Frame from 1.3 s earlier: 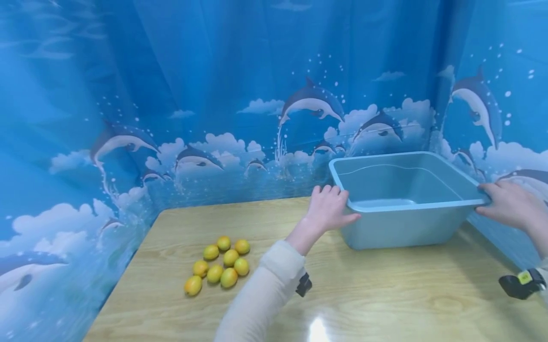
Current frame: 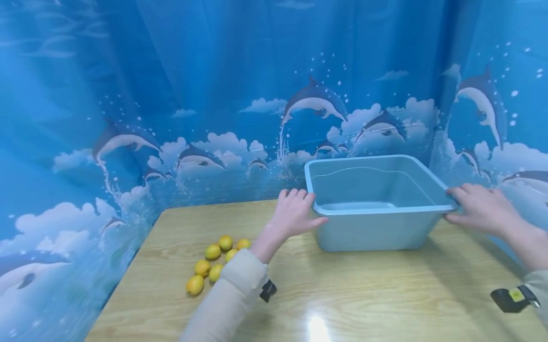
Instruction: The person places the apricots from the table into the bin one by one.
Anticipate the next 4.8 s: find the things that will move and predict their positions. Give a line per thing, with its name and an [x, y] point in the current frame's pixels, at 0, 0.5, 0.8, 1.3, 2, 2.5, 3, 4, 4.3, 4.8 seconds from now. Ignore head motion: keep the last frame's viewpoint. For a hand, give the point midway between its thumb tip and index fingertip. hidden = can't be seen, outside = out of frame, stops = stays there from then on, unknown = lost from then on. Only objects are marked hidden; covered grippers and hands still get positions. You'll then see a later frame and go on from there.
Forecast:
light blue plastic bin: [377, 203] [366, 204] [359, 204] [347, 206] [335, 211] [328, 215] [320, 219] [315, 221] stops
left hand: [319, 210] [306, 212] [299, 214] [287, 216] [273, 223] [265, 229] [256, 236] [249, 239] stops
right hand: [448, 205] [433, 206] [424, 207] [412, 209] [400, 215] [395, 222] [387, 225] [383, 228] stops

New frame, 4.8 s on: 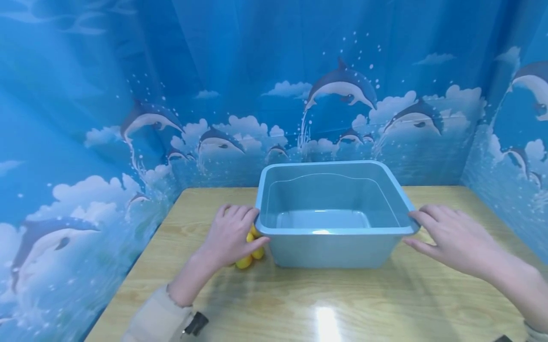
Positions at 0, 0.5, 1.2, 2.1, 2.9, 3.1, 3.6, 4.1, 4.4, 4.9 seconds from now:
yellow apricot: hidden hidden [210, 264] [209, 264] [208, 266] [210, 261] [222, 239] [233, 217] [239, 208] [253, 188]
left hand: [264, 226] [254, 224] [227, 230] [210, 265] [210, 266] [211, 262] [223, 242] [234, 221] [238, 213] [254, 194]
right hand: [407, 229] [403, 231] [392, 240] stops

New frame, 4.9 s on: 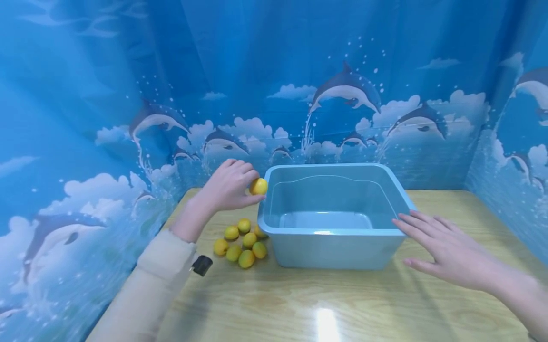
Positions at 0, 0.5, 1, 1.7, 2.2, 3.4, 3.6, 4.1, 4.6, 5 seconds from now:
yellow apricot: [259, 187] [276, 177] [287, 178] [295, 216] stops
yellow apricot: [221, 248] [221, 248] [221, 248] [221, 248] [221, 248] [221, 248] [220, 248] [221, 247] [217, 240] [220, 219]
left hand: [258, 194] [275, 183] [286, 179] [262, 187] [240, 206] [220, 244] [221, 246] [221, 246] [218, 239] [220, 221]

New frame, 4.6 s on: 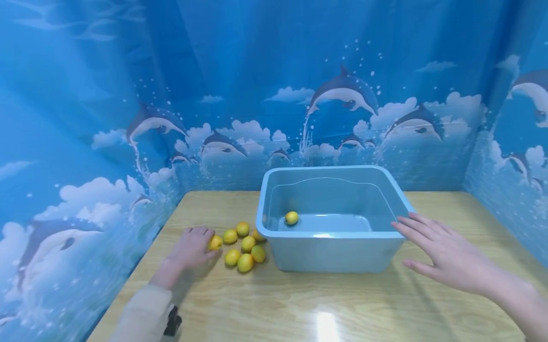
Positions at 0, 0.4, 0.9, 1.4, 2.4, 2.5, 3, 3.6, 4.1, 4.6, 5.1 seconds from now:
yellow apricot: [215, 243] [217, 222] [233, 203] [255, 187] [286, 170] [288, 168] [319, 213] stops
left hand: [216, 242] [218, 224] [232, 207] [251, 191] [282, 175] [285, 173] [284, 171] [239, 195] [234, 215] [231, 228] [231, 233]

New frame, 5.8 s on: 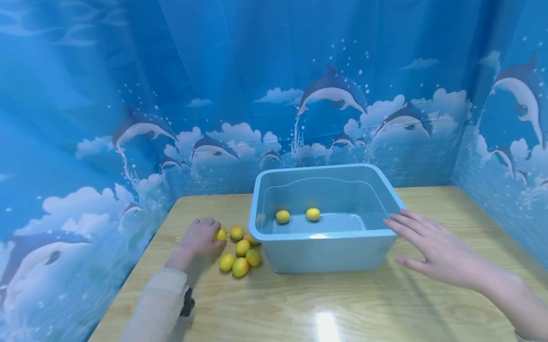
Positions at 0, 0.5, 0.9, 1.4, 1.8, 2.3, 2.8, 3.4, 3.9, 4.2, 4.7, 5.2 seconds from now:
yellow apricot: [220, 235] [218, 218] [224, 205] [231, 190] [244, 180] [260, 173] [278, 169] [293, 173] [296, 218] stops
left hand: [220, 235] [219, 220] [225, 208] [231, 194] [244, 183] [260, 177] [278, 171] [290, 169] [276, 170] [255, 181] [235, 201] [236, 220]

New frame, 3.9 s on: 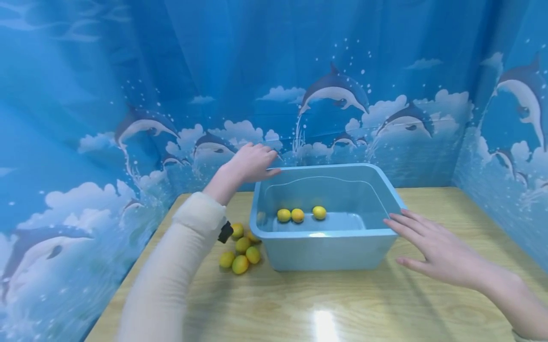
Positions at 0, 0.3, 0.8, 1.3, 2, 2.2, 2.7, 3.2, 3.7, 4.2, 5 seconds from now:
yellow apricot: [237, 231] [237, 231] [237, 231] [237, 231] [238, 230] [238, 231] [240, 232] [235, 228] [233, 221] [232, 208] [242, 183]
left hand: [277, 168] [257, 179] [236, 198] [237, 218] [236, 233] [236, 233] [238, 234] [235, 232] [231, 225] [231, 212] [240, 186]

